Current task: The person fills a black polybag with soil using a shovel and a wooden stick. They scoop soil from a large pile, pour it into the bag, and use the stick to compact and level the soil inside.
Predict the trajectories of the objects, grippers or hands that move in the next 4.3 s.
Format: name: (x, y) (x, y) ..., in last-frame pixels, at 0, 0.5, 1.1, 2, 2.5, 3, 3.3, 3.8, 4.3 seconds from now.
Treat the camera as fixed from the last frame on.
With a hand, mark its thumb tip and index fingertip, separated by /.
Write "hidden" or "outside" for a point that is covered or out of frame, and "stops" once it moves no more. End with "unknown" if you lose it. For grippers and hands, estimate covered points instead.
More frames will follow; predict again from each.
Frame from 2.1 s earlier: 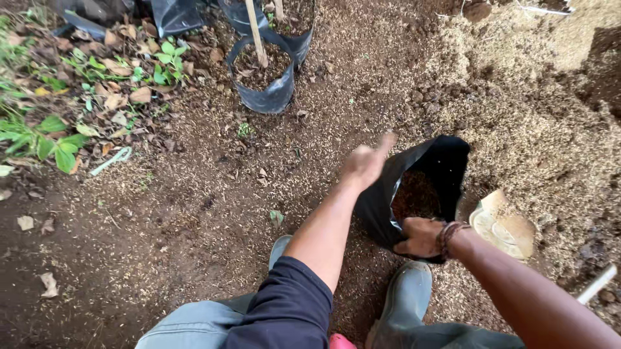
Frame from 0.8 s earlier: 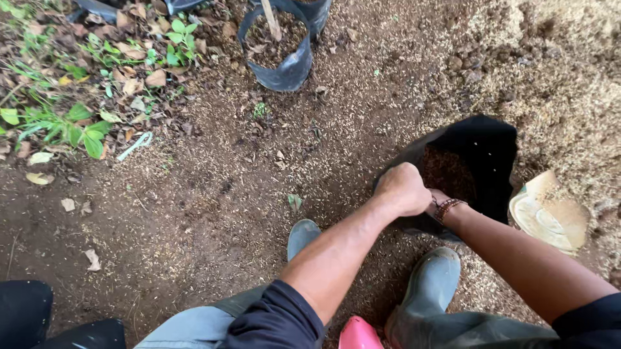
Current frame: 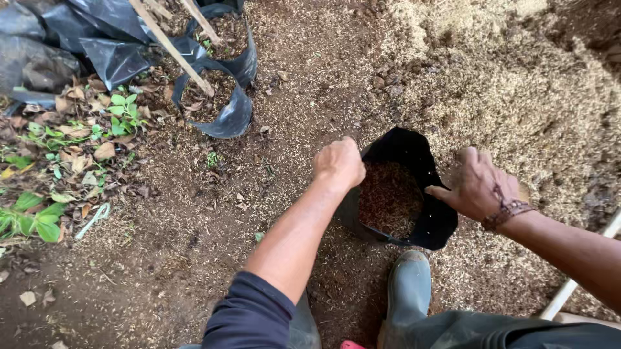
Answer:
large black polybag: (398, 192) (395, 177) (408, 171) (345, 194) stops
sapling with woody stem and root ball: (175, 53) (175, 53) (175, 53) (175, 53) (148, 16) outside (344, 15) outside outside
small worn grey-black polybag: (213, 102) (213, 102) (213, 102) (213, 102) (221, 104) (210, 142) (232, 181) (347, 228) (487, 149)
left hand: (353, 167)/(344, 157) (335, 127)/(334, 116) (323, 197)/(320, 196) (111, 22)/(52, 30) (172, 23)/(185, 63) (216, 43)/(211, 68) (320, 71)/(309, 93) outside (329, 209)/(343, 235)
right hand: (439, 189)/(468, 172) (440, 187)/(455, 188) (400, 118)/(409, 120) (439, 134)/(439, 124) (424, 139)/(424, 132) (420, 147)/(419, 126) (349, 232)/(343, 194) (355, 226)/(355, 197) outside

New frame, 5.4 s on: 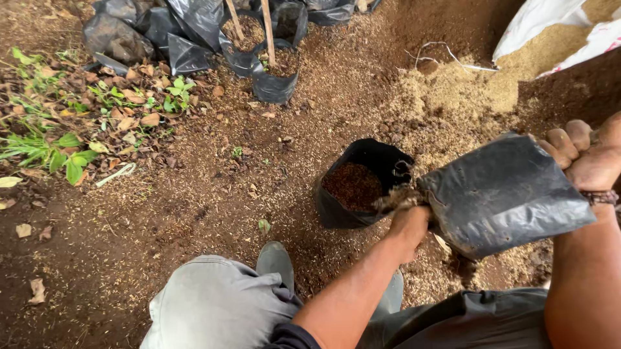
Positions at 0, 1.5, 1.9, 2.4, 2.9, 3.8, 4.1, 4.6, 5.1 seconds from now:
sapling with woody stem and root ball: (592, 141) (599, 120) (571, 118) (591, 126) (567, 139) (571, 126) (562, 133) (570, 149) (584, 135)
small worn grey-black polybag: (505, 196) (460, 180) (466, 180) (484, 183) (472, 191) (462, 198) (464, 202) (462, 208) (471, 187)
left hand: (426, 214)/(428, 221) (422, 192)/(411, 178) (432, 197)/(413, 182) (409, 189)/(415, 196) (397, 189)/(401, 192) (400, 186)/(405, 184) (401, 190)/(402, 186) (389, 185)/(381, 166) (438, 245)/(388, 170)
right hand: outside/(594, 154) (568, 113)/(552, 132) (545, 110)/(537, 128) (587, 115)/(571, 142) (554, 132)/(541, 139) (561, 120)/(545, 149) (550, 123)/(538, 147) (560, 133)/(543, 155) (577, 121)/(563, 150)

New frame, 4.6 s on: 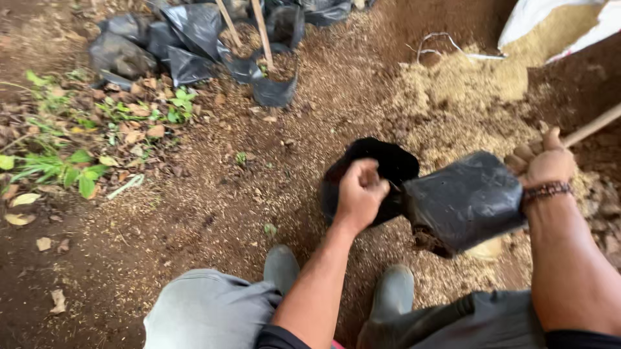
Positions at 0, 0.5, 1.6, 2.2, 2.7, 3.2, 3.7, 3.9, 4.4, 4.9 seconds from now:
sapling with woody stem and root ball: (572, 139) (588, 122) (513, 169) (495, 186) (511, 167) (485, 157) (498, 117) stops
small worn grey-black polybag: (464, 204) (471, 182) (423, 186) (367, 157) (337, 96) (364, 118) (369, 140) (354, 126) (306, 131) (292, 134)
left hand: (385, 185)/(377, 166) (439, 244)/(385, 169) (369, 193)/(349, 183) (316, 161)/(313, 167) (300, 138)/(304, 143) (327, 155)/(327, 164) (340, 161)/(340, 172) (326, 162)/(330, 166) (289, 167)/(294, 167) (283, 174)/(291, 172)
right hand: (562, 120)/(545, 144) (581, 106)/(566, 137) (610, 121)/(576, 130) outside/(612, 134) (545, 140)/(530, 147) (443, 166)/(441, 177) (379, 141)/(382, 134) (426, 116)/(423, 116) (381, 159)/(378, 157) (345, 105)/(345, 74)

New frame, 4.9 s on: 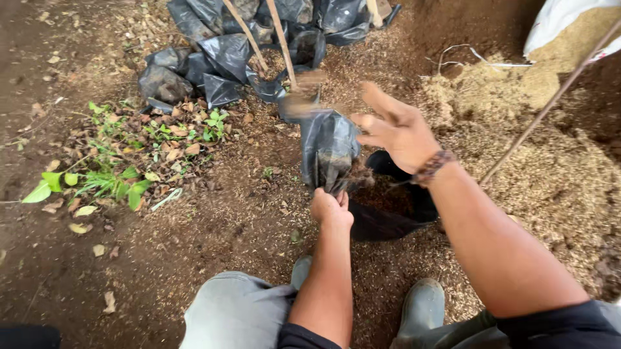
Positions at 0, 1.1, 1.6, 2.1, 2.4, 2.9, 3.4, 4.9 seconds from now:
large black polybag: (390, 202) (390, 202) (390, 202) (390, 202) (390, 202) (390, 202) (377, 193) (384, 195)
sapling with woody stem and root ball: (529, 131) (529, 131) (529, 131) (529, 131) (529, 131) (529, 131) (563, 138) (479, 125)
small worn grey-black polybag: (329, 150) (318, 146) (366, 169) (433, 119) (401, 94) (351, 54) stops
left hand: (321, 188)/(328, 186) (309, 187)/(318, 188) (327, 182)/(330, 186) (334, 183)/(333, 194) (344, 181)/(343, 190) (414, 195)/(403, 178) (430, 235)/(413, 215) (402, 231)/(398, 236)
right hand: (381, 124)/(380, 96) (352, 110)/(351, 86) (380, 155)/(387, 145) (435, 91)/(443, 84) (442, 22)/(451, 22) (513, 136)/(544, 145) (551, 120)/(534, 134) (435, 137)/(440, 157)

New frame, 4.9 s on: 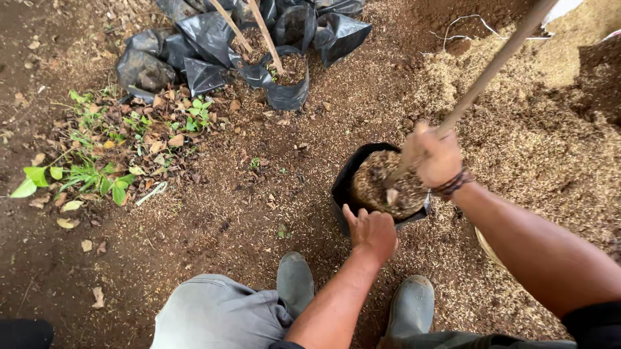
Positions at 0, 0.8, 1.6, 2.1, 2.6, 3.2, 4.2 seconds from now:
large black polybag: (374, 189) (382, 188) (383, 177) (388, 181) stops
sapling with woody stem and root ball: (432, 141) (440, 115) (412, 108) (376, 121) (358, 141) (368, 135) (366, 126)
cream plastic scoop: (487, 248) (487, 248) (487, 248) (505, 221) (523, 233) (495, 248) (465, 223)
left hand: (388, 229)/(385, 234) (345, 152)/(342, 165) (421, 149)/(407, 157) (405, 149)/(396, 173) (397, 152)/(389, 170) (404, 161)/(392, 177) (390, 222)/(389, 163)
right hand: (420, 131)/(427, 153) (394, 162)/(398, 169) (420, 181)/(426, 196) (521, 206)/(525, 223) (488, 236)/(523, 250) (510, 264)/(522, 291) (464, 238)/(467, 247)

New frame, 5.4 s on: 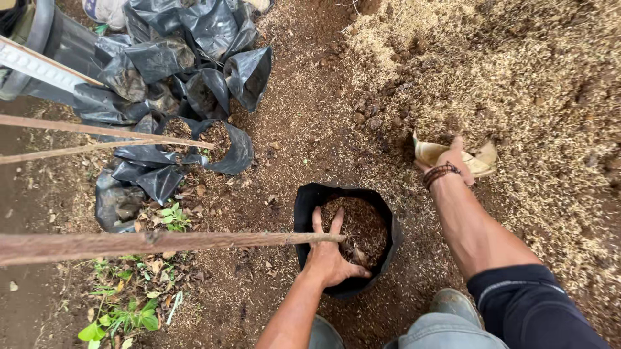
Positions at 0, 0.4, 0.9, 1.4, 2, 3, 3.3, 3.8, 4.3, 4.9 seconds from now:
large black polybag: (346, 238) (346, 238) (346, 238) (346, 238) (342, 233) (354, 251) (351, 239) (337, 230) (355, 227) (350, 231)
sapling with woody stem and root ball: (277, 238) (272, 234) (263, 210) (255, 216) (295, 232) (295, 232) (295, 232) (295, 232) (295, 232) (270, 229)
cream plastic scoop: (454, 157) (463, 154) (461, 172) (350, 212) (521, 180) (543, 151) (519, 169) (384, 192) (393, 158) (450, 198)
left hand: (370, 280)/(338, 208) (366, 280)/(335, 208) (337, 238)/(328, 202) (363, 243)/(322, 192) (336, 243)/(331, 233) (312, 213)/(304, 221) (311, 215)/(296, 213) (298, 217)/(295, 223) (301, 220)/(297, 224) (362, 258)/(329, 212)
right hand: (460, 144)/(446, 165) (465, 172)/(459, 167) (488, 176)/(483, 167) (343, 225)/(348, 165) (543, 187)/(577, 168) (554, 170)/(557, 166) (550, 179)/(545, 180) (404, 178)/(386, 140) (416, 167)/(432, 113) (460, 205)/(471, 226)

